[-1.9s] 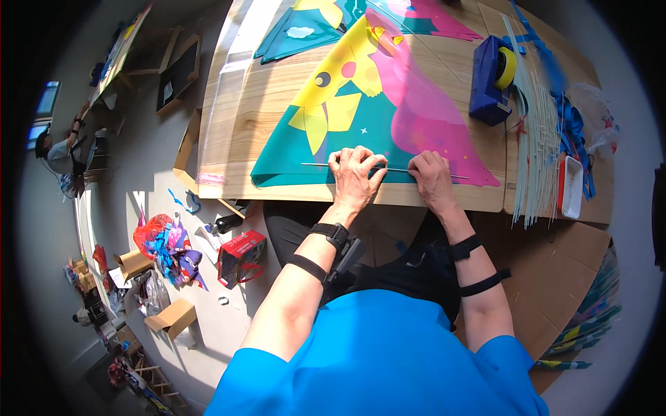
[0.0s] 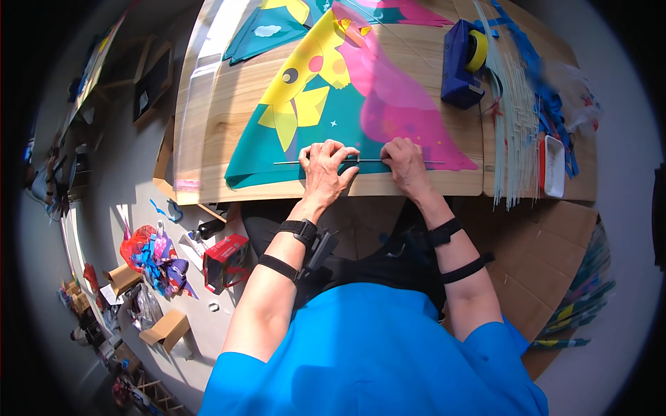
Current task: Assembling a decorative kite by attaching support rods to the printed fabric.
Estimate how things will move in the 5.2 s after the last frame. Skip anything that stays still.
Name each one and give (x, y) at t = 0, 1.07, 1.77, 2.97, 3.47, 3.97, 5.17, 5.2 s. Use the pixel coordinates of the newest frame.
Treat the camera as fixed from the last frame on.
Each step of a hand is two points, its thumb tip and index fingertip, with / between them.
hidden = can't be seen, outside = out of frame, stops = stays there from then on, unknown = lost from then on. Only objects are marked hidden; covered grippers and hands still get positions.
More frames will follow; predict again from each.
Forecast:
right hand: (387, 159)/(387, 157) (386, 160)/(386, 158) (385, 164)/(386, 159) (371, 158)/(374, 155) unknown

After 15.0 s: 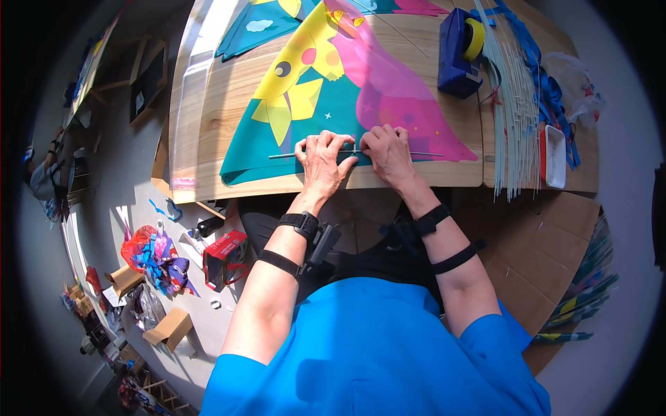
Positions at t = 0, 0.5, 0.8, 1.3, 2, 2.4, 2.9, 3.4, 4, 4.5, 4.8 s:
left hand: (353, 160)/(352, 141) (354, 161)/(351, 142) (356, 160)/(355, 141) (355, 160)/(349, 136) (335, 195)/(334, 172) (349, 229)/(355, 218) (390, 226)/(396, 219) (441, 235)/(439, 230) (429, 218)/(427, 214) (433, 224)/(433, 221) (437, 224)/(437, 222)
right hand: (371, 148)/(367, 148) (369, 147)/(367, 148) (370, 148)/(368, 148) (370, 154)/(369, 144) (495, 144)/(495, 142) (513, 150)/(510, 152) (522, 154)/(521, 152) (436, 246)/(437, 242) (485, 156)/(481, 152) (467, 67)/(466, 73) (464, 68)/(472, 76)

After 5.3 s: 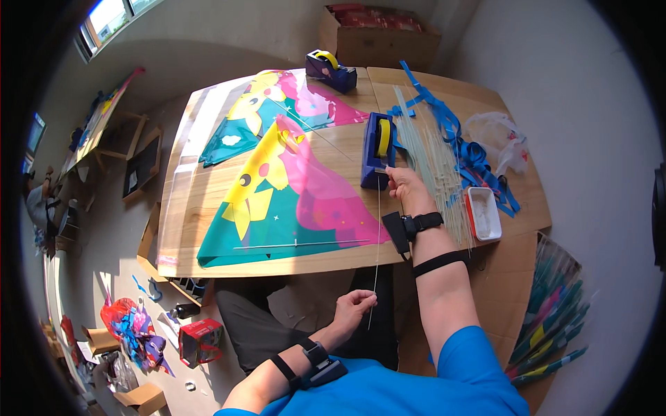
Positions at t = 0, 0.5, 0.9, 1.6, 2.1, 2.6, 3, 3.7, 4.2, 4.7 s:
thin pale kite rod: (378, 251) (382, 246) (384, 250) (343, 193) hidden hidden hidden hidden hidden hidden
long strip of clear tape: (381, 170) (390, 194) (392, 274) (395, 258) (382, 267) (380, 266) (370, 261) (293, 323) (308, 338) (301, 339)
left hand: (374, 297)/(375, 295) (379, 288)/(380, 287) (383, 285)/(384, 285) (344, 216)/(343, 216) (390, 179)/(386, 189) (387, 180)/(385, 186) (352, 175)/(348, 179) (225, 304)/(224, 302) (244, 320)/(235, 319) (235, 318)/(234, 318)
right hand: (384, 166)/(387, 172) (392, 218)/(397, 214) (391, 332)/(399, 322) (397, 336)/(395, 335) (375, 346)/(373, 346) (374, 344)/(372, 344) (387, 344)/(386, 342) (377, 334)/(378, 327) (390, 345)/(392, 340) (384, 348)/(386, 346)

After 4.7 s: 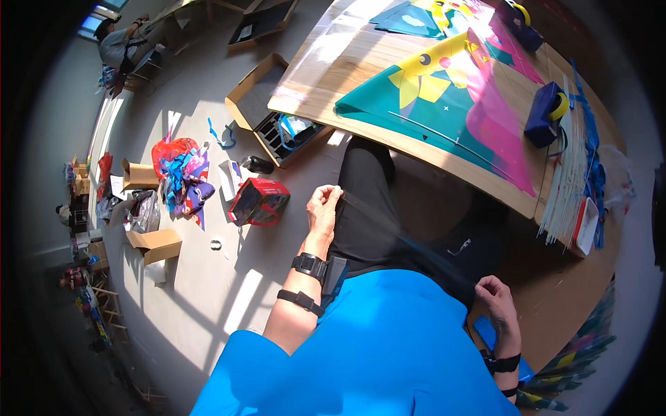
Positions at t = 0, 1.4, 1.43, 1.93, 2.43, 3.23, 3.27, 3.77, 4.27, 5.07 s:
long strip of clear tape: (406, 239) (450, 151) stops
left hand: (337, 188)/(335, 188) (347, 109)/(346, 107) stops
right hand: (476, 288)/(478, 286) (518, 181)/(523, 179) (519, 180)/(523, 179) stops

